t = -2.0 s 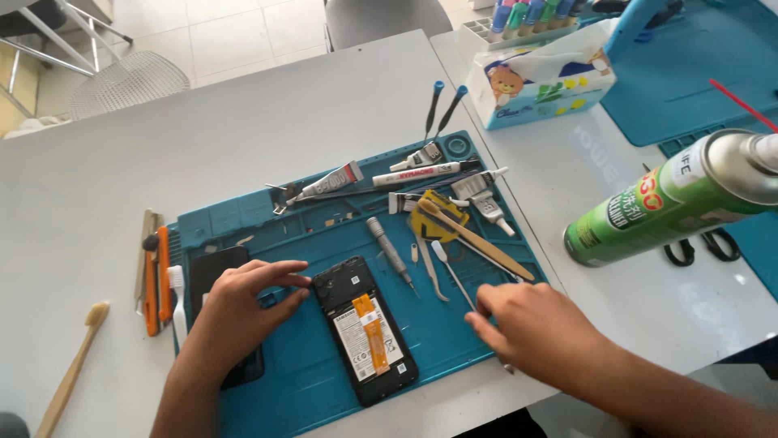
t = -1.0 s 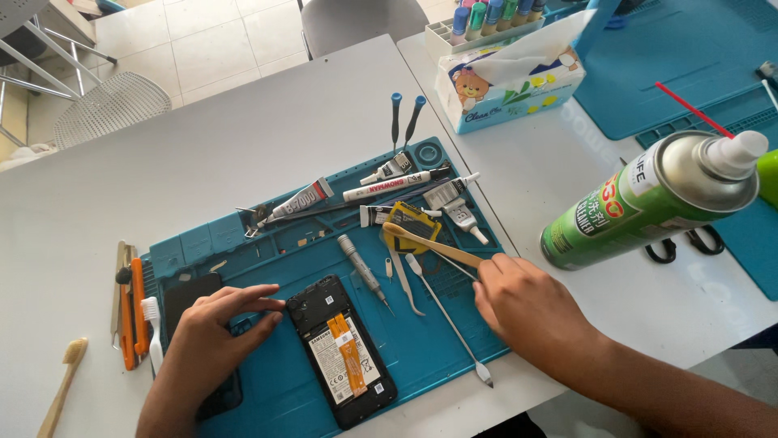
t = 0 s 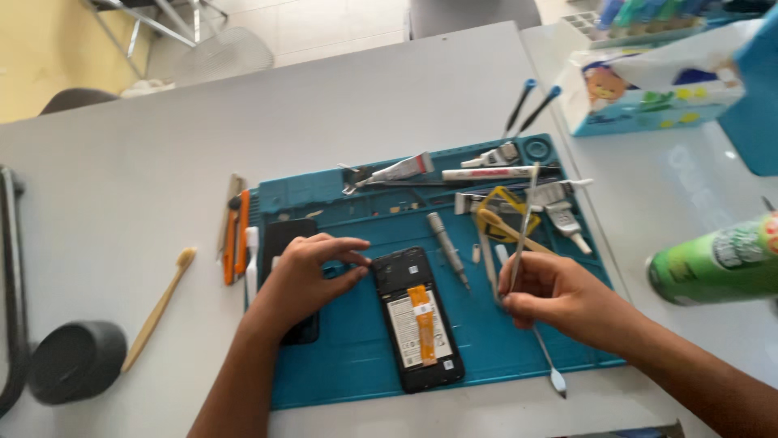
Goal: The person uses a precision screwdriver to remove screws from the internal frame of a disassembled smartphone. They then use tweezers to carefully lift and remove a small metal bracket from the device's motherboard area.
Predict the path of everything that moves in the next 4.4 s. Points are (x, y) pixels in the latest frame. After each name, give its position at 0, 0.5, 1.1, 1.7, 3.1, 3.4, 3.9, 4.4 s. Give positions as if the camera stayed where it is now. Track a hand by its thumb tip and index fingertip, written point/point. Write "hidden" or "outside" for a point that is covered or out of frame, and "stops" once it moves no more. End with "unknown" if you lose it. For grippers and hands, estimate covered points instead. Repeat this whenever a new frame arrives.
thin metal pry tool: (524, 231) (475, 205) (484, 225) (487, 233) stops
left hand: (363, 272)/(370, 245) (360, 272)/(366, 243) (358, 273)/(364, 247) (360, 278)/(366, 243) (363, 284)/(375, 252) (377, 307)/(377, 251) stops
right hand: (501, 300)/(498, 298) (450, 238)/(441, 232) (466, 241)/(460, 235) (465, 250)/(457, 246) (473, 240)/(463, 241) stops

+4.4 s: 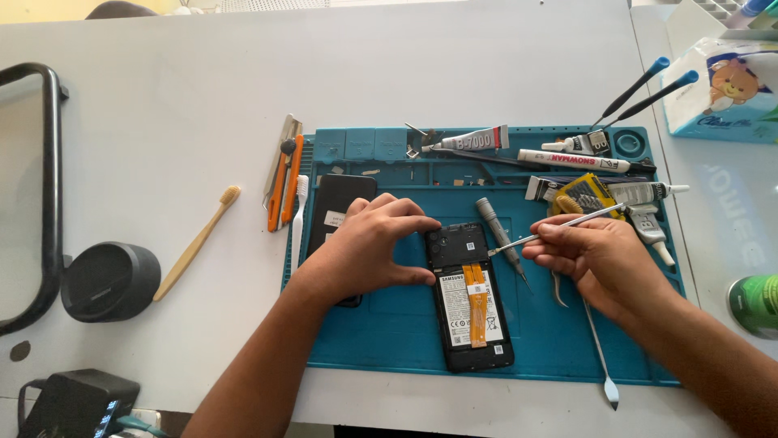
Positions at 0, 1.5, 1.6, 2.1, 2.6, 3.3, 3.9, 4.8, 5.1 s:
thin metal pry tool: (559, 227) (567, 220) (565, 225) (556, 222) (573, 218) (564, 210) (564, 201) (582, 249) (588, 251)
left hand: (430, 281)/(440, 227) (439, 275)/(441, 227) (441, 274)/(441, 227) stops
right hand: (544, 227)/(533, 226) (540, 227)/(526, 230) (542, 227)/(525, 232) (541, 222)/(523, 231) (542, 233)/(531, 228) (531, 226)/(522, 223) (539, 209)/(518, 219) (568, 272)/(608, 288) (522, 241)/(525, 234)

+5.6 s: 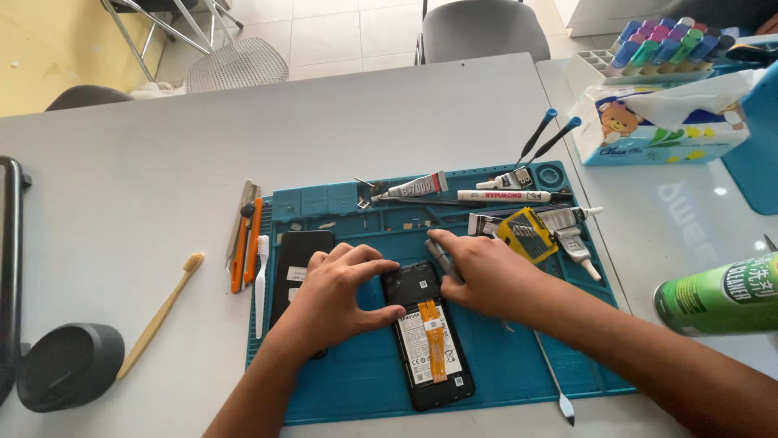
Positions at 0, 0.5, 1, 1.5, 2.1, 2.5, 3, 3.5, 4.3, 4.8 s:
thin metal pry tool: (505, 296) (495, 318) stops
silver precision screwdriver: (446, 266) (467, 205) (443, 224) (437, 233) (454, 246) (459, 255) (468, 250) (464, 276) (453, 280) (465, 254)
right hand: (449, 279)/(432, 235) (468, 214)/(465, 157) (441, 245)/(448, 190) (441, 255)/(441, 205) (454, 267)/(461, 215) (456, 275)/(462, 220) (470, 268)/(452, 227) (452, 288)/(453, 290) (447, 291)/(453, 296) (467, 265)/(470, 268)

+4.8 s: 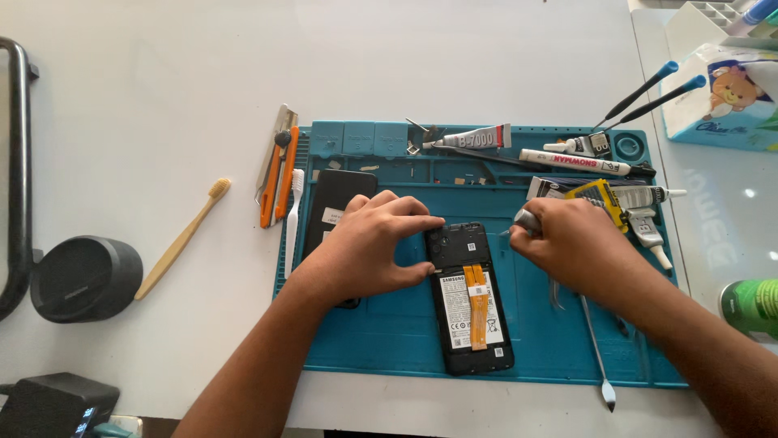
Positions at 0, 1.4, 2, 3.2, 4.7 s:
silver precision screwdriver: (521, 221) (527, 215) (498, 176) (477, 187) (475, 191)
left hand: (432, 274)/(439, 225) (425, 264)/(437, 212) (426, 261)/(438, 208) (427, 257)/(435, 202) (428, 254)/(436, 205)
right hand: (520, 233)/(521, 237) (516, 231)/(523, 222) (489, 192)/(491, 114) (470, 207)/(484, 151) (469, 211)/(480, 152)

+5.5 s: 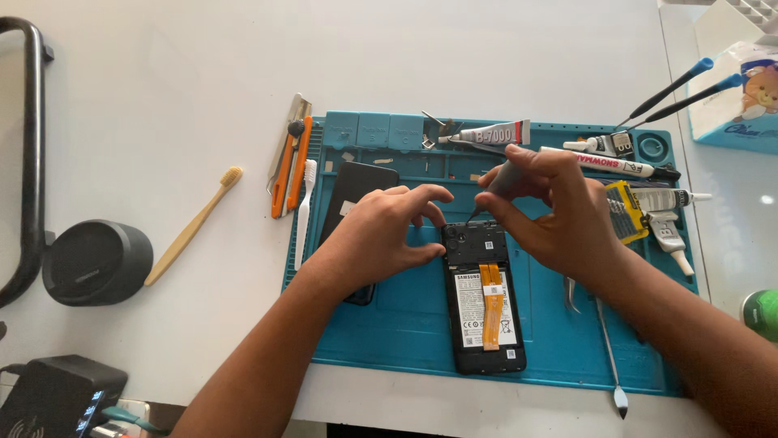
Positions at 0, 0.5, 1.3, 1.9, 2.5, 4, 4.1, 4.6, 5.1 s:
silver precision screwdriver: (497, 187) (499, 185) (498, 187) (486, 197) (495, 195) (472, 195) (473, 195) (474, 196) (528, 164)
right hand: (491, 202)/(508, 146) (492, 197)/(516, 144) (491, 201)/(512, 148) (486, 220)/(490, 165) (491, 213)/(503, 164) (464, 219)/(486, 170) (466, 218)/(487, 171) (467, 219)/(489, 174) (514, 174)/(549, 127)

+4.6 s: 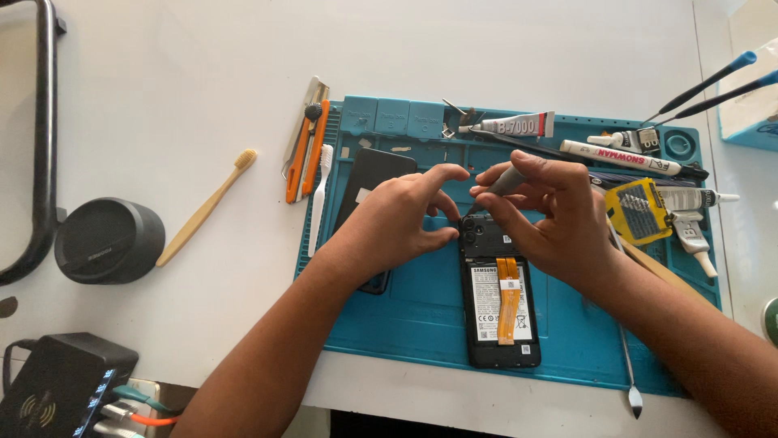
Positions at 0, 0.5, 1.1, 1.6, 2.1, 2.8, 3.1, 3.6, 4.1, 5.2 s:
silver precision screwdriver: (500, 187) (555, 156) (575, 196) (572, 187) (568, 177) (593, 164) (554, 173) (589, 199) (580, 210) (594, 239)
right hand: (490, 211)/(517, 165) (540, 166)/(581, 118) (576, 214)/(568, 197) (571, 221)/(518, 191) (581, 189)/(537, 143) (561, 165)/(536, 173) (522, 210)/(574, 132) (579, 211)/(567, 164) (592, 229)/(588, 211) (630, 313)/(644, 306)

